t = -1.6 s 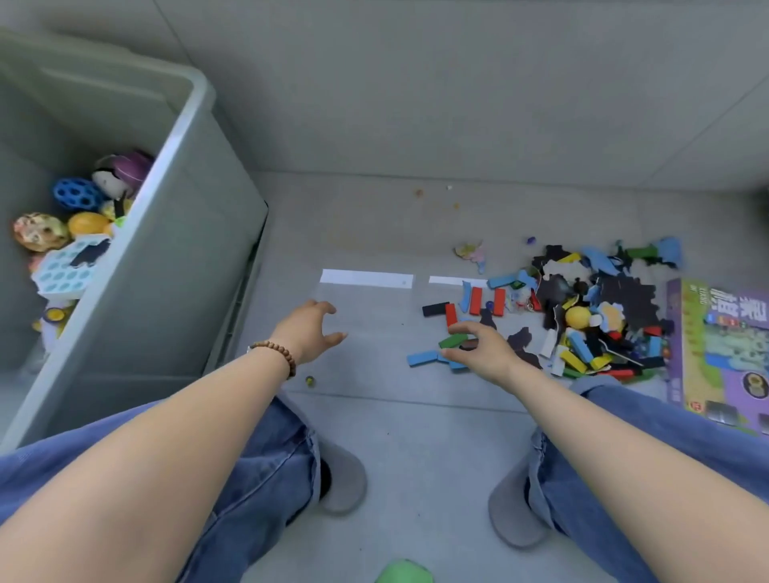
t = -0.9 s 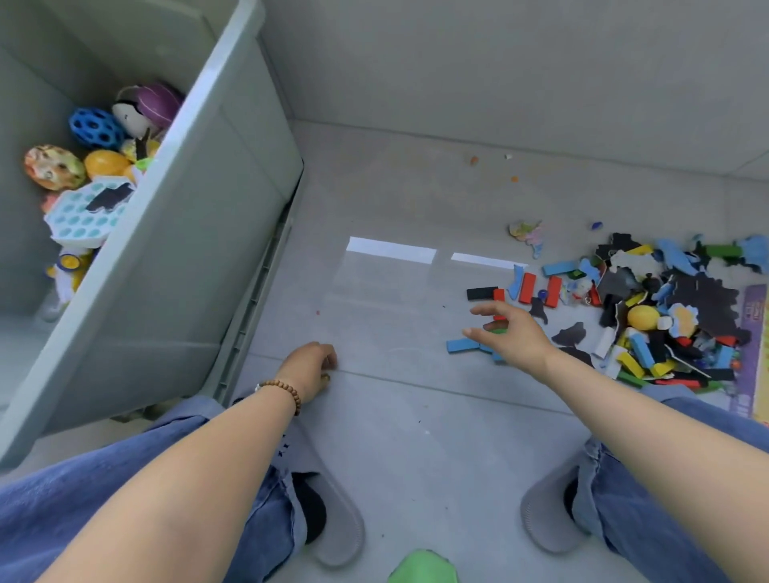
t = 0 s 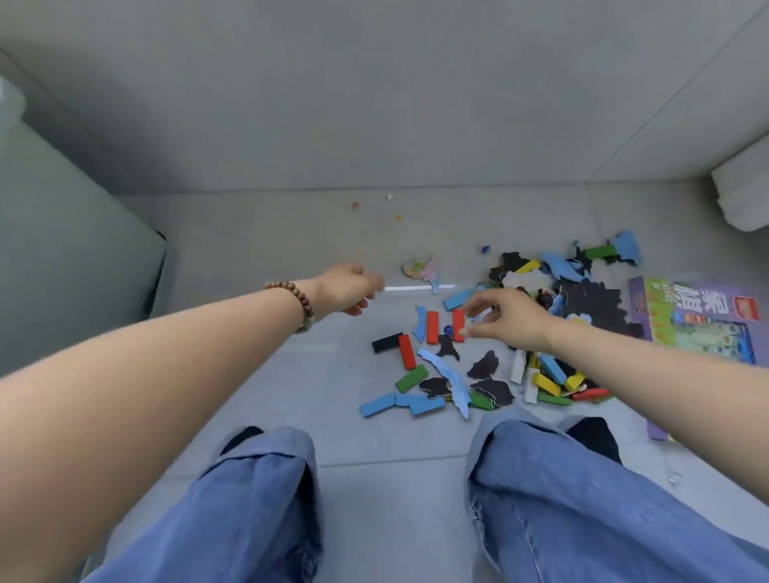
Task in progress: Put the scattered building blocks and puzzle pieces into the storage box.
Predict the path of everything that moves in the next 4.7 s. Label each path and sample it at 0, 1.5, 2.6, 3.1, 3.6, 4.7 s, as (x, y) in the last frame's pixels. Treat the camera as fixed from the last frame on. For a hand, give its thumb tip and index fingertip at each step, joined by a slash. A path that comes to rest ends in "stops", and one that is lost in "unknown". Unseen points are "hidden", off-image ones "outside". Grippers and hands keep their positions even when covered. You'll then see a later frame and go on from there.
yellow-green marble: hidden (382, 241) hidden hidden (371, 302) hidden
blue marble: (448, 329) (379, 261) hidden hidden (365, 316) hidden
blue marble: (484, 250) hidden hidden hidden (365, 299) hidden
amber marble: (354, 206) (354, 206) hidden hidden (358, 311) hidden
pink multicolored puzzle piece: (422, 270) (422, 270) (422, 268) (419, 278) (418, 273) (377, 311)
left hand: (382, 280)/(376, 289) (376, 221)/(401, 233) (360, 236)/(365, 258) (361, 265)/(366, 288) (366, 276)/(389, 291) (391, 293)/(396, 292)
right hand: (458, 331)/(460, 312) (410, 232)/(410, 221) (421, 276)/(425, 255) (413, 270)/(430, 251) (414, 272)/(426, 257) (441, 297)/(443, 283)

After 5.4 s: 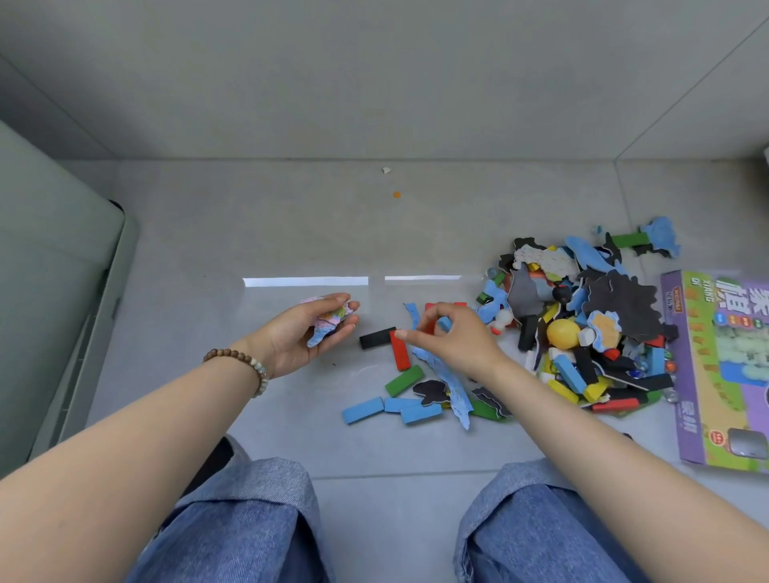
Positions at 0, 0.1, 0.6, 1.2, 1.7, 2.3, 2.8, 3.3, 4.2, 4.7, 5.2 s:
pink multicolored puzzle piece: (328, 321) (325, 324) (317, 329) (316, 329) (333, 328) (353, 328) (371, 328) (380, 327) hidden hidden hidden
blue rectangular block: (443, 323) (430, 333) (417, 346) (449, 335) (473, 326) hidden hidden hidden hidden hidden hidden
red rectangular block: (400, 350) (399, 347) (423, 319) (405, 319) (483, 324) hidden hidden hidden outside hidden hidden
black rectangular block: (377, 338) (377, 338) (377, 338) (376, 327) (455, 301) (431, 312) (504, 317) (476, 318) outside outside hidden
red rectangular block: (430, 311) (430, 311) (430, 311) (430, 311) (430, 311) (416, 317) (483, 289) (482, 309) outside hidden hidden
red rectangular block: (460, 307) (460, 307) (460, 307) (460, 307) (460, 307) (460, 307) (460, 307) (461, 319) outside hidden hidden
left hand: (346, 299)/(352, 297) (342, 301)/(350, 298) (332, 305)/(340, 304) (332, 307)/(339, 305) (350, 306)/(357, 306) (369, 304)/(374, 305) (385, 306)/(390, 306) (394, 305)/(400, 306) outside outside outside
right hand: (397, 331)/(420, 334) (384, 348)/(410, 341) (410, 294)/(404, 307) (367, 334)/(376, 326) (455, 287)/(435, 280) (405, 313)/(426, 313) (481, 284)/(473, 278) (449, 313)/(475, 310) outside outside outside

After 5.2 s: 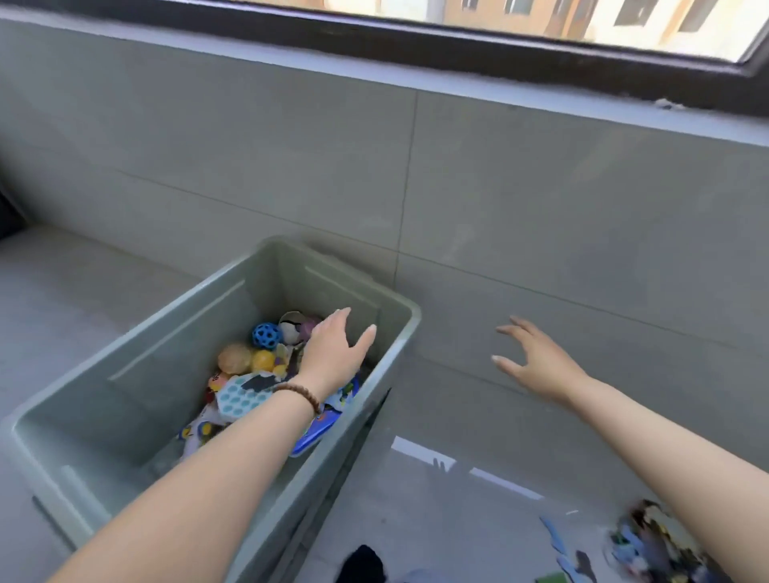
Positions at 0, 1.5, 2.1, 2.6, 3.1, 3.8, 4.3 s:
bunch of black and orange puzzle pieces: hidden outside outside (667, 559) (644, 549) (649, 551) (639, 544)
left hand: (373, 325)/(351, 311) (694, 577)/(666, 546) (733, 569)/(729, 580) (691, 549)/(672, 546) (666, 551)/(627, 531) (656, 550)/(656, 547) (659, 543)/(611, 520)
right hand: (491, 358)/(495, 328) outside outside outside outside outside/(720, 575) outside/(728, 575)

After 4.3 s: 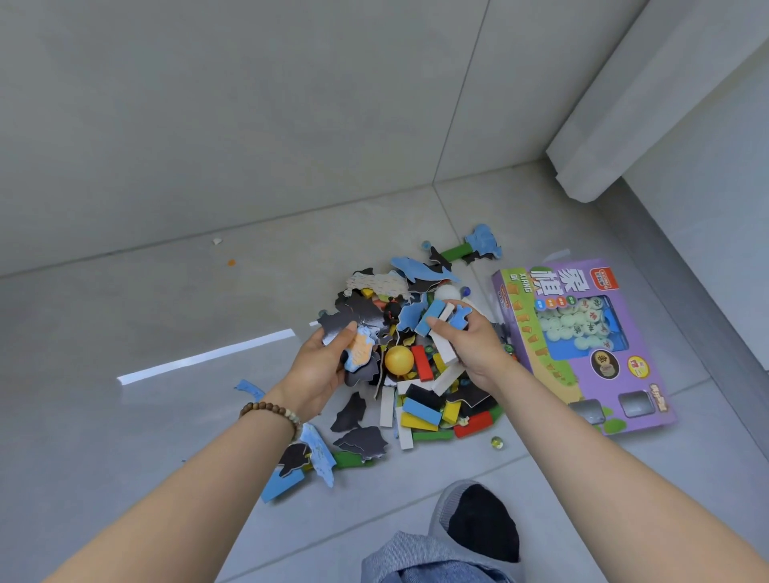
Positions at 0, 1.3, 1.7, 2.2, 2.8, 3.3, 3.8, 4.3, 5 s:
bunch of black and orange puzzle pieces: (356, 333) outside outside stops
handful of blue and white blocks and pieces: (437, 317) outside outside stops
small glass marbles: (497, 442) (497, 442) (497, 442) (497, 442) (497, 442) (497, 442) (598, 474) (563, 432) (477, 356)
left hand: (355, 325)/(324, 327) outside unknown
right hand: (428, 320)/(433, 305) outside unknown

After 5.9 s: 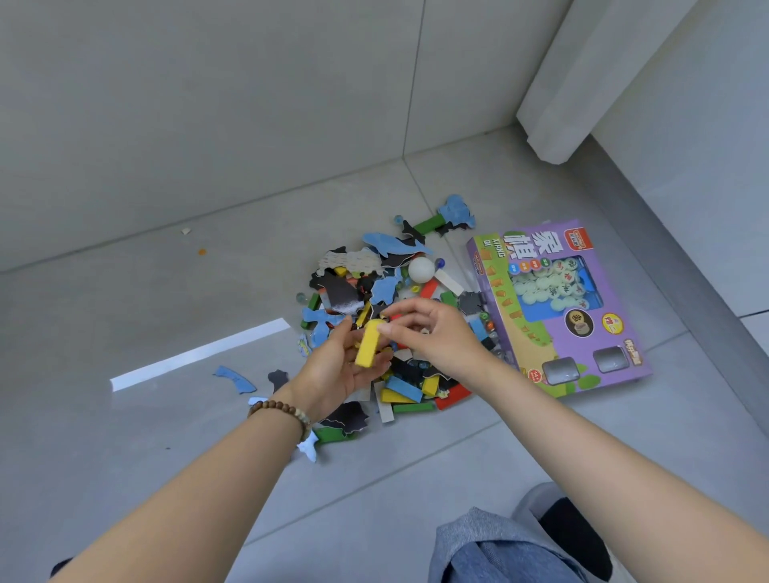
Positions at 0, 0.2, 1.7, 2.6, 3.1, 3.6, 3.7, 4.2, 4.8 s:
yellow rectangular block: (368, 343) (346, 360) (358, 353) hidden hidden outside outside hidden hidden
black rectangular block: (412, 307) (411, 306) (411, 290) hidden hidden hidden hidden hidden hidden
red rectangular block: (428, 288) (428, 288) (428, 293) hidden outside hidden hidden hidden hidden
yellow ball: (375, 334) (375, 334) (375, 334) (375, 334) (375, 334) (375, 334) (375, 334) (370, 340) (326, 336)
left hand: (353, 317)/(385, 331) (346, 311)/(370, 328) (350, 314)/(377, 324) unknown
right hand: (384, 326)/(384, 315) (416, 308)/(427, 296) (411, 302)/(411, 298) unknown

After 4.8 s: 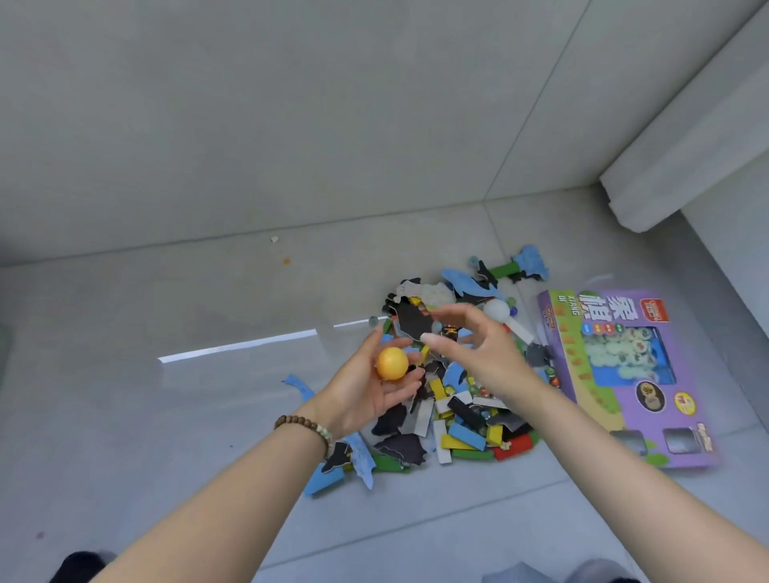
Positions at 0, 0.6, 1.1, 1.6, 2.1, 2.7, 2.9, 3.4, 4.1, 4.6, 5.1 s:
yellow ball: (392, 363) (400, 361) (381, 341) (375, 329) (376, 332) (378, 336) (382, 329) (126, 200) outside hidden hidden
white ball: (496, 311) (449, 314) (399, 315) (389, 303) (390, 305) (393, 309) (397, 301) (105, 107) hidden hidden hidden
bunch of blue and black puzzle pieces: (467, 285) (467, 285) (472, 271) (446, 279) (445, 283) (429, 307) (434, 304) (332, 148) outside outside outside
left hand: (386, 328)/(413, 344) (402, 310)/(427, 332) (396, 294)/(404, 317) (382, 281)/(387, 306) (380, 283)/(388, 308) (384, 289)/(396, 308) (389, 281)/(401, 300) (137, 89)/(207, 153) unknown
right hand: (422, 338)/(428, 314) (439, 318)/(456, 292) (467, 295)/(479, 281) (455, 278)/(454, 277) (430, 302)/(448, 299) (427, 333)/(426, 318) (427, 326)/(432, 311) (350, 197)/(355, 191) outside outside (375, 316)/(401, 250)

